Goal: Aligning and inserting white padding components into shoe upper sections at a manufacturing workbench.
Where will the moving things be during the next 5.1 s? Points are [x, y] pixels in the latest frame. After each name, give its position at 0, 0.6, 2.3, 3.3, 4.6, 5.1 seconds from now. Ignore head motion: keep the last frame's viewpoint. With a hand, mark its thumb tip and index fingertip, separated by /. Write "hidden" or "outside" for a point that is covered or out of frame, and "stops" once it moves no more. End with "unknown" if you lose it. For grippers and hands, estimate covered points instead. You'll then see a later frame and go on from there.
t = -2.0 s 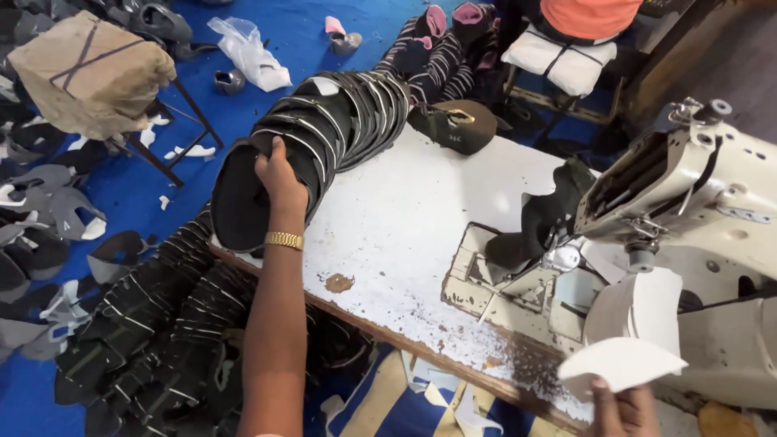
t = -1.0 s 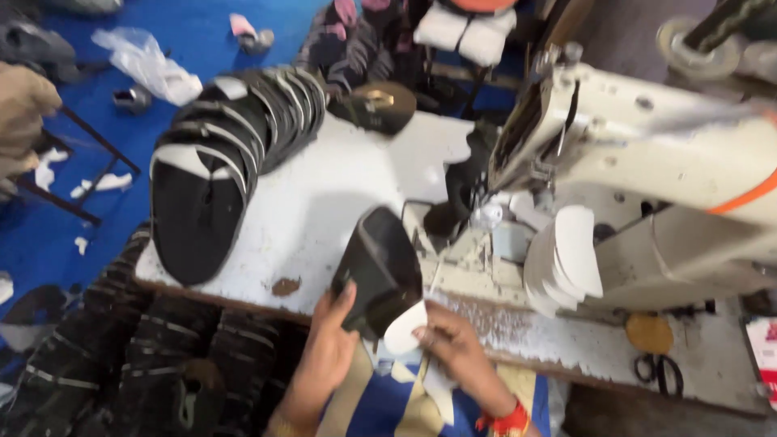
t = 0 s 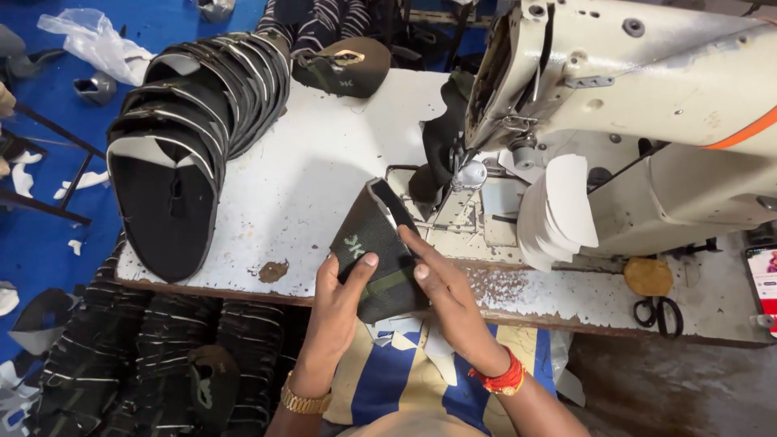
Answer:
dark shoe upper with green stripe: [379, 255] [405, 251] [431, 186] [424, 190] [436, 159] [436, 159]
dark shoe upper with green stripe: [164, 206] [164, 206] [164, 206] [164, 206] [162, 227] [268, 203]
white curved padding piece: hidden hidden hidden hidden [556, 205] [395, 308]
left hand: [371, 258]/[378, 244] [403, 226]/[409, 209] [430, 179]/[424, 166] [438, 188]/[426, 145] [127, 151]/[136, 171] [327, 249]/[330, 237]
right hand: [417, 270]/[405, 232] [430, 285]/[437, 232] [497, 177]/[521, 154] [445, 231]/[448, 215] [559, 230]/[569, 222] [409, 303]/[410, 297]

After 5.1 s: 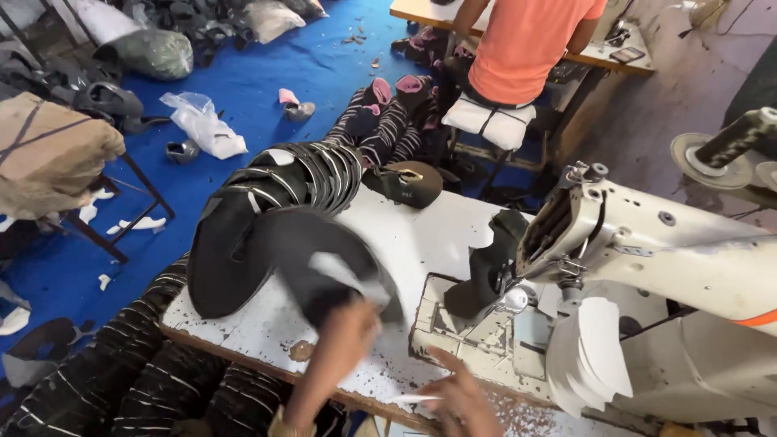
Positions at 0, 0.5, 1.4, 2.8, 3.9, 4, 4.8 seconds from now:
dark shoe upper with green stripe: [322, 265] [395, 342] [428, 329] [461, 287] [462, 274] [458, 279] [458, 268]
white curved padding piece: [415, 398] [410, 406] [448, 316] hidden hidden hidden hidden
left hand: [363, 321]/[368, 310] [354, 373]/[366, 369] [419, 335]/[423, 316] [486, 269]/[485, 256] [468, 302]/[442, 251] [466, 301]/[440, 251] [464, 269]/[448, 230]
right hand: [432, 397]/[432, 390] [424, 401]/[421, 400] [462, 347]/[452, 313] [476, 317]/[496, 289] [478, 337]/[487, 317] [466, 343]/[474, 330] [467, 312]/[476, 299]

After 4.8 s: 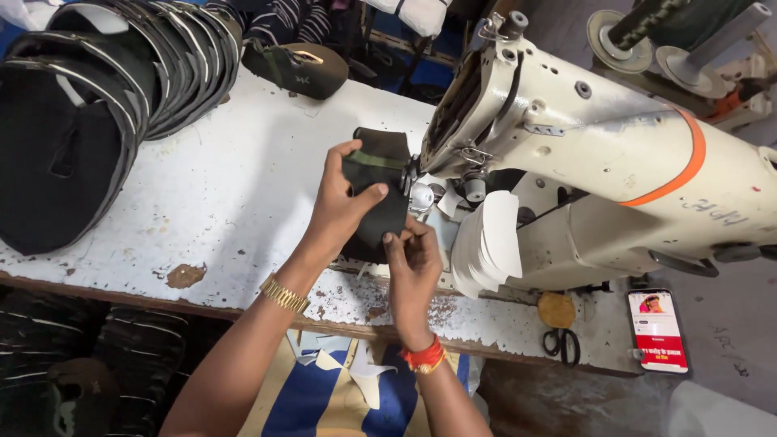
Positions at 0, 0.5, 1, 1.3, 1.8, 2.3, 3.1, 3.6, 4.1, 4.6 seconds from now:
dark shoe upper with green stripe: [379, 188] [393, 179] [397, 171] stops
dark shoe upper with green stripe: [58, 158] [58, 158] [58, 158] [36, 177] [51, 175] outside [269, 267] [279, 261] [323, 259] [356, 253]
white curved padding piece: hidden [514, 212] [512, 207] [503, 239] [410, 277] [378, 293] [324, 317] [407, 248] [347, 237] hidden
left hand: [384, 189]/[364, 144] [429, 143]/[426, 58] [224, 127]/[182, 101] [24, 55]/[44, 64] [64, 100]/[77, 93] [58, 126]/[1, 121] [243, 302]/[271, 291] [288, 268]/[291, 255] [313, 265]/[323, 244] [344, 221]/[359, 217]
right hand: [389, 236]/[399, 221] [501, 232]/[516, 221] [496, 233]/[520, 221] [501, 261]/[510, 264] [415, 295]/[422, 286] [385, 310]/[390, 299] [335, 320]/[323, 316] [408, 265]/[423, 233] [360, 282]/[358, 235] [364, 298]/[380, 239]

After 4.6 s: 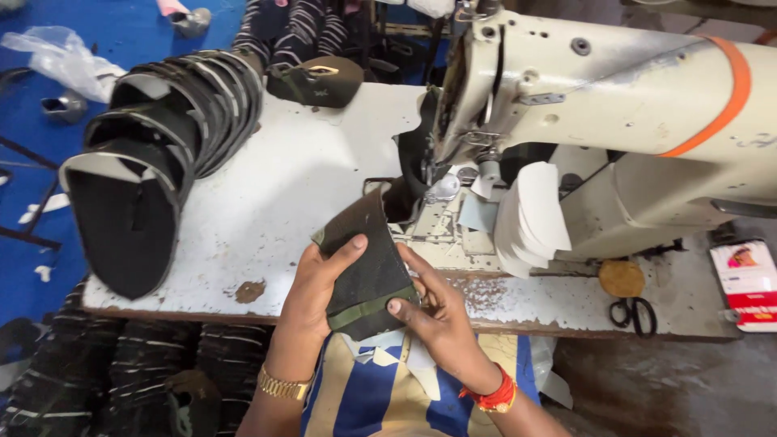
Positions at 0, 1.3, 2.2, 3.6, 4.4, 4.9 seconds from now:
dark shoe upper with green stripe: [367, 267] [392, 202] [391, 217] [403, 169] stops
dark shoe upper with green stripe: [121, 225] [121, 225] [121, 225] [121, 225] [119, 243] [334, 263]
white curved padding piece: hidden hidden hidden [528, 184] [549, 221] [335, 353]
left hand: [356, 237]/[373, 229] [407, 173]/[411, 160] [406, 242]/[388, 186] [383, 137]/[356, 102] [96, 182]/[110, 179] [304, 326]/[315, 325]
right hand: [391, 307]/[398, 246] [471, 168]/[472, 146] [416, 274]/[420, 265] [520, 212]/[542, 204] [542, 250]/[545, 254] [353, 343]/[349, 335]

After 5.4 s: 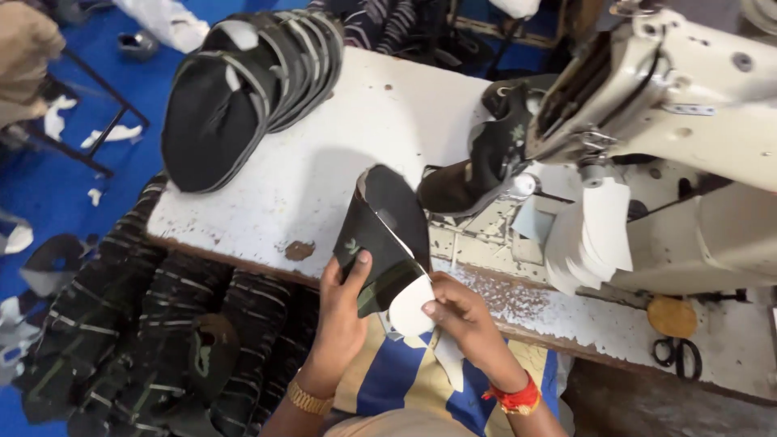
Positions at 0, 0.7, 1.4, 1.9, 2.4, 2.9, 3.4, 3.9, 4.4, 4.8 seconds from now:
dark shoe upper with green stripe: [486, 158] [486, 158] [486, 158] [486, 158] [515, 90] hidden hidden hidden hidden hidden
dark shoe upper with green stripe: [382, 243] [416, 233] [478, 218] [471, 199] [466, 185] [467, 196] [460, 195] [460, 196] [465, 171] [484, 148]
white curved padding piece: [413, 307] [432, 233] hidden hidden hidden hidden hidden hidden hidden hidden
white curved padding piece: hidden hidden hidden hidden hidden hidden hidden hidden [611, 217] [616, 192]
left hand: [363, 258]/[373, 252] [401, 251]/[406, 230] [490, 203]/[486, 178] [497, 175]/[494, 156] [498, 160]/[480, 152] [482, 174]/[459, 169] [475, 236]/[462, 175] [472, 218]/[470, 173] [491, 147]/[475, 92] [509, 124]/[491, 57]
right hand: [430, 305]/[428, 304] [446, 267]/[439, 225] [496, 259]/[505, 214] [485, 225]/[506, 193] [529, 177]/[532, 159] [564, 155]/[575, 146] [474, 263]/[481, 252] [469, 252]/[476, 236] [518, 222]/[519, 210] [601, 222]/[623, 214]

